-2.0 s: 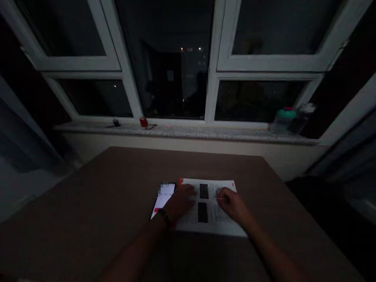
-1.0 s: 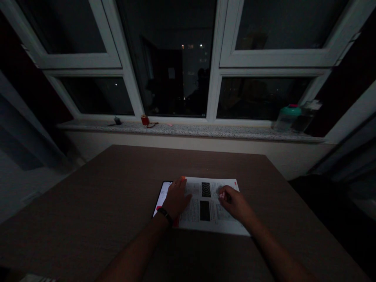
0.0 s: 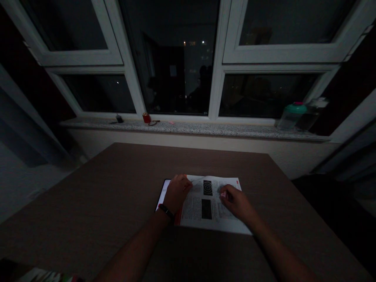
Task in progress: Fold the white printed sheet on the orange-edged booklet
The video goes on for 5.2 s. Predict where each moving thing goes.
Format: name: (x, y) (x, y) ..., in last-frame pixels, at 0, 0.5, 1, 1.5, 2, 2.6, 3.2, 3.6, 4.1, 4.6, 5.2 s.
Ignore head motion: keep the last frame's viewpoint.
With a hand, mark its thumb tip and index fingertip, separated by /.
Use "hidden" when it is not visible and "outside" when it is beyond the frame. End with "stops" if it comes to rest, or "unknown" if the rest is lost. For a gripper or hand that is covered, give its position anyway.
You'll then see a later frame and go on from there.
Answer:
white printed sheet: (211, 203) (214, 204) (219, 203) (218, 204) (217, 208) (216, 207) (215, 207) (215, 206) (216, 208) (216, 212) (217, 214)
left hand: (191, 185)/(192, 187) (198, 199)/(199, 198) (200, 200)/(209, 205) (201, 202)/(206, 191) (201, 204)/(204, 193) (204, 210)/(205, 193) (198, 200)/(202, 188) (197, 201)/(202, 189) stops
right hand: (223, 197)/(221, 195) (221, 196)/(217, 196) (214, 197)/(211, 187) (211, 207)/(207, 186) (219, 216)/(212, 189) (207, 199)/(205, 183) (206, 197)/(202, 183) (205, 196)/(201, 182) (206, 197)/(202, 185) (206, 200)/(204, 185) (209, 204)/(205, 187)

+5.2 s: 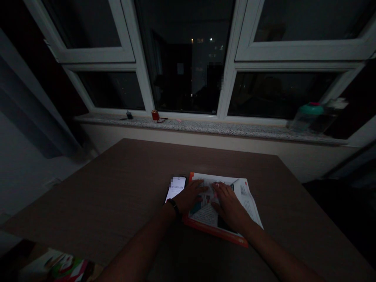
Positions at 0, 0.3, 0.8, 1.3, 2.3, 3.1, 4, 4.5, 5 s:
white printed sheet: (222, 212) (222, 212) (225, 216) (227, 220) (230, 224) (237, 232) (242, 234) (247, 239) (250, 239)
left hand: (200, 199)/(209, 189) (201, 199)/(209, 190) (200, 199)/(209, 189) (200, 199)/(208, 189) (205, 203)/(208, 187) (205, 202)/(207, 187) (204, 201)/(208, 188) (203, 201)/(207, 187) (220, 207)/(220, 194)
right hand: (215, 202)/(211, 185) (216, 204)/(212, 187) (219, 208)/(214, 190) (224, 214)/(220, 193) (225, 197)/(224, 184) (231, 207)/(229, 190) (235, 213)/(230, 193) (241, 218)/(234, 197) (240, 218)/(236, 193)

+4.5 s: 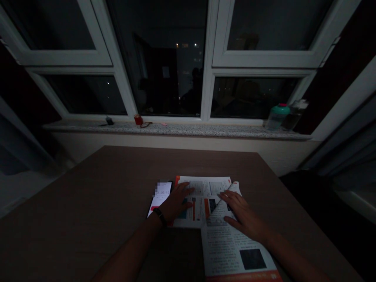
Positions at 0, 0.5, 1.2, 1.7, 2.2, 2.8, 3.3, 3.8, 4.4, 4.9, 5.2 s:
white printed sheet: (234, 237) (237, 236) (235, 232) (235, 235) (238, 238) (239, 241) (238, 243) (244, 246) (276, 250) (279, 250) (282, 253)
left hand: (191, 205)/(195, 190) (207, 209)/(207, 196) (216, 218)/(216, 200) (207, 208)/(208, 193) (208, 209)/(207, 194) (208, 209)/(207, 193) (208, 208)/(207, 193) stops
right hand: (227, 217)/(220, 197) (227, 217)/(222, 193) (241, 193)/(242, 200) (243, 196)/(248, 205) (246, 200)/(251, 209) (250, 205)/(256, 214) (252, 207)/(260, 218) (257, 210)/(264, 219) (273, 210)/(284, 218) (267, 207)/(264, 202) (259, 209)/(257, 204)

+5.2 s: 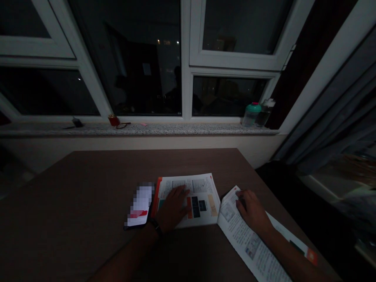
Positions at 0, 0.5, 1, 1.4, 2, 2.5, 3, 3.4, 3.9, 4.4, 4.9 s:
white printed sheet: (258, 237) (266, 239) (271, 240) (274, 237) (274, 230) (264, 223) (266, 220) (264, 214) (240, 197) (225, 193) (215, 190)
left hand: (190, 207)/(190, 192) (190, 206)/(190, 192) (190, 205)/(190, 192) (189, 206)/(190, 192) (189, 206)/(190, 192) (189, 207)/(190, 192) (189, 207)/(190, 192) (189, 207)/(191, 192) (190, 207)/(190, 192) (186, 205)/(191, 195) (186, 208)/(191, 201)
right hand: (239, 201)/(237, 197) (246, 204)/(244, 199) (252, 205)/(247, 199) (246, 199)/(247, 195) (248, 192)/(253, 185) (234, 185)/(238, 181) (231, 185)/(231, 183) (226, 191)/(228, 185) (211, 184)/(210, 179) (197, 199)/(192, 187) (191, 200)/(186, 186)

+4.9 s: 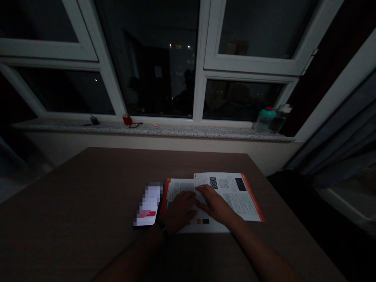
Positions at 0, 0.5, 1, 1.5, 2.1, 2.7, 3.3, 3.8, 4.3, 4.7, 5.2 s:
white printed sheet: (226, 196) (225, 196) (216, 190) (216, 190) (212, 193) (198, 200) (199, 206) (198, 207) (200, 206) (201, 209) (197, 216)
left hand: (195, 212)/(200, 205) (195, 217)/(200, 205) (189, 208)/(196, 203) (189, 208)/(196, 204) (190, 205)/(193, 205) (190, 211)/(195, 199) (189, 211)/(195, 202) (190, 210)/(196, 205) (190, 211)/(195, 200) (191, 209)/(195, 204) (190, 211)/(195, 198)
right hand: (200, 204)/(195, 189) (210, 195)/(205, 187) (199, 208)/(199, 206) (200, 207)/(202, 207) (210, 194)/(210, 197) (204, 202)/(201, 200) (209, 196)/(206, 196) (209, 198)/(205, 196) (214, 196)/(209, 195) (212, 198)/(207, 197) (208, 202)/(204, 202)

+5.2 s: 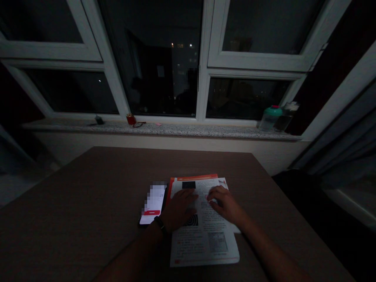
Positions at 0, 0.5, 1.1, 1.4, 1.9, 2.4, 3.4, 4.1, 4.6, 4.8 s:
white printed sheet: (201, 215) (200, 219) (198, 228) (199, 232) (199, 232) (198, 229) (202, 228) (209, 230) (212, 225) (213, 222)
left hand: (195, 211)/(199, 197) (193, 207)/(197, 200) (193, 205)/(195, 205) (193, 202)/(194, 204) (193, 203)/(195, 203) (194, 208)/(198, 203) (199, 221)/(202, 204) (201, 229)/(207, 208) (200, 227)/(204, 207) (201, 222)/(205, 205)
right hand: (212, 202)/(208, 201) (219, 194)/(216, 194) (222, 190)/(221, 187) (214, 194)/(213, 185) (213, 194)/(211, 187) (220, 192)/(215, 182) (222, 190)/(226, 189) (224, 190)/(227, 191) (226, 186)/(227, 188) (223, 186)/(223, 187)

